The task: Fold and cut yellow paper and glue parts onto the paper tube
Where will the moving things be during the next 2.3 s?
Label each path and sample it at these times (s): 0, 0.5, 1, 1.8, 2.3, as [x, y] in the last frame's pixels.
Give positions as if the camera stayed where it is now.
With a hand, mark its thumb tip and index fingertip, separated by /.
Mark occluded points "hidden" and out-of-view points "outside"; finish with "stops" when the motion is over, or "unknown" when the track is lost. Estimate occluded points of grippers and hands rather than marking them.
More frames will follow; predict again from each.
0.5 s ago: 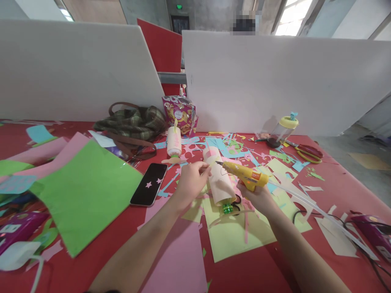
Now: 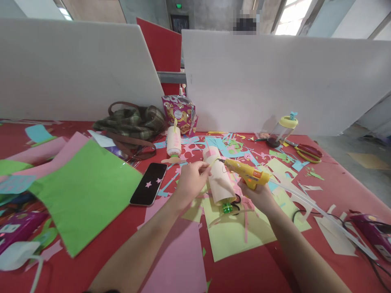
yellow hot glue gun: [249, 173] [247, 175] [247, 175] [259, 164] [261, 166]
long clear glue stick: [313, 206] [312, 207] [312, 207] [293, 232] [254, 221]
right hand: [239, 184]/[244, 189] [238, 185]/[242, 191] [237, 185]/[242, 190] [255, 172]/[259, 169] [265, 172]/[267, 165]

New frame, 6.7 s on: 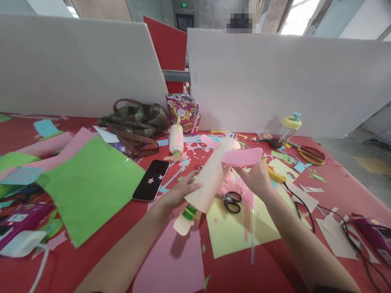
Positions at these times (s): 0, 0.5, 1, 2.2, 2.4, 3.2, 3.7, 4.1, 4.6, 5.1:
large paper tube with pink wings: [212, 177] [214, 177] [207, 168] [214, 171] [214, 170] [215, 166] [216, 165] stops
small paper propeller: [183, 224] [190, 229] [196, 216] [215, 207] [214, 206] [218, 201] [218, 200] [218, 198] [219, 195] [222, 197]
left hand: [202, 185]/[207, 175] [206, 190]/[207, 174] [206, 182]/[197, 167] [215, 193]/[209, 179] [214, 193]/[208, 186] [207, 193]/[211, 189] [212, 199]/[215, 198] [213, 200]/[217, 194] [213, 201]/[219, 188] [211, 198]/[215, 188]
right hand: [234, 165]/[235, 157] [239, 166]/[239, 152] [250, 162]/[250, 149] [224, 184]/[220, 173] [226, 187]/[222, 181] [227, 200]/[227, 184] [233, 198]/[229, 198] [227, 198]/[225, 199] [229, 195]/[227, 193] [253, 191]/[252, 188]

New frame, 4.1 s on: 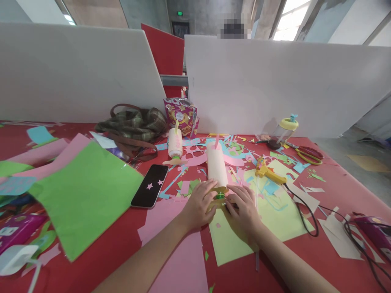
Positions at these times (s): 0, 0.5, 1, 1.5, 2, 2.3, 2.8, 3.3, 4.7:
small paper propeller: [220, 202] [221, 199] [224, 201] [225, 193] stops
long clear glue stick: [257, 259] [257, 259] [256, 233] [268, 233] [283, 240] [264, 202] stops
yellow paper sheets: [234, 235] [234, 235] [234, 235] [234, 235] [234, 235] [234, 235] [238, 218] [235, 211] hidden
pink paper sheet: [181, 257] [181, 257] [181, 257] [181, 257] [181, 257] [181, 257] [173, 253] [176, 243] [165, 263]
left hand: [215, 204]/[218, 198] [215, 205]/[220, 192] [213, 202]/[216, 192] [212, 202]/[216, 183] [200, 186]/[206, 179] [196, 206]/[200, 191] [203, 219]/[203, 195] [204, 208]/[204, 190] [205, 164]/[207, 159]
right hand: [229, 202]/[227, 202] [230, 198]/[229, 196] [254, 193]/[253, 190] [260, 192]/[256, 191] [266, 190]/[263, 187] [248, 196]/[241, 193] [210, 247]/[206, 210] [217, 240]/[211, 204] unknown

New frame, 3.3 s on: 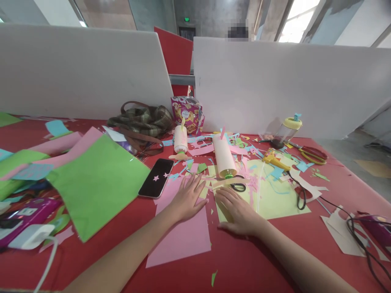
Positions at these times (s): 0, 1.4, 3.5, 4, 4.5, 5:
yellow paper sheets: [238, 199] hidden [219, 175] [201, 200] [211, 220] [212, 208]
pink paper sheet: [181, 228] [169, 207] stops
left hand: [207, 200]/[208, 184] [209, 158]/[211, 154] [188, 184]/[200, 175] [190, 183]/[194, 175] [207, 206]/[207, 189] [203, 195]/[202, 184]

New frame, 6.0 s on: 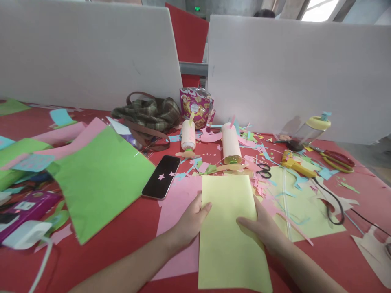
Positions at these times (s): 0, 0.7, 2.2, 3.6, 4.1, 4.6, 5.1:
yellow paper sheets: [230, 226] [227, 222] [222, 226] [223, 234] [220, 236] [234, 184] [223, 207]
left hand: [217, 202]/[215, 188] [215, 200]/[214, 184] [212, 200]/[213, 186] [216, 208]/[217, 194] [216, 206]/[218, 190] [194, 183]/[210, 188] [209, 195]/[212, 186]
right hand: [239, 219]/[239, 197] [240, 216]/[237, 203] [245, 208]/[243, 210] [253, 195]/[258, 202] [252, 207]/[240, 200] [248, 204]/[238, 205] [246, 208]/[237, 210]

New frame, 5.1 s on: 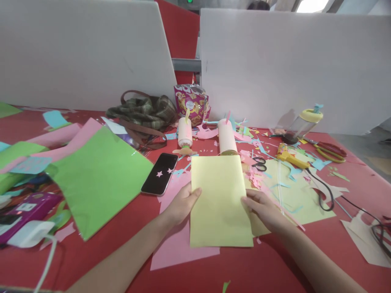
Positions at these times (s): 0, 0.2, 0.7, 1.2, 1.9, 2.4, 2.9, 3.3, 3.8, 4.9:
yellow paper sheets: [219, 199] [219, 201] [221, 206] [220, 210] [222, 217] [223, 220] [223, 224] [223, 221] [230, 210] [228, 211]
left hand: [205, 188]/[208, 181] [207, 189]/[209, 185] [209, 195]/[212, 187] [209, 195]/[213, 189] [211, 200]/[216, 194] [213, 203]/[218, 199] stops
right hand: [241, 200]/[233, 201] [239, 203]/[234, 202] [237, 212]/[231, 203] [239, 204]/[235, 202] [243, 192]/[238, 200] [247, 189]/[242, 193] [251, 184]/[250, 193] [262, 180]/[256, 180] [253, 194]/[247, 191] [246, 190]/[242, 198]

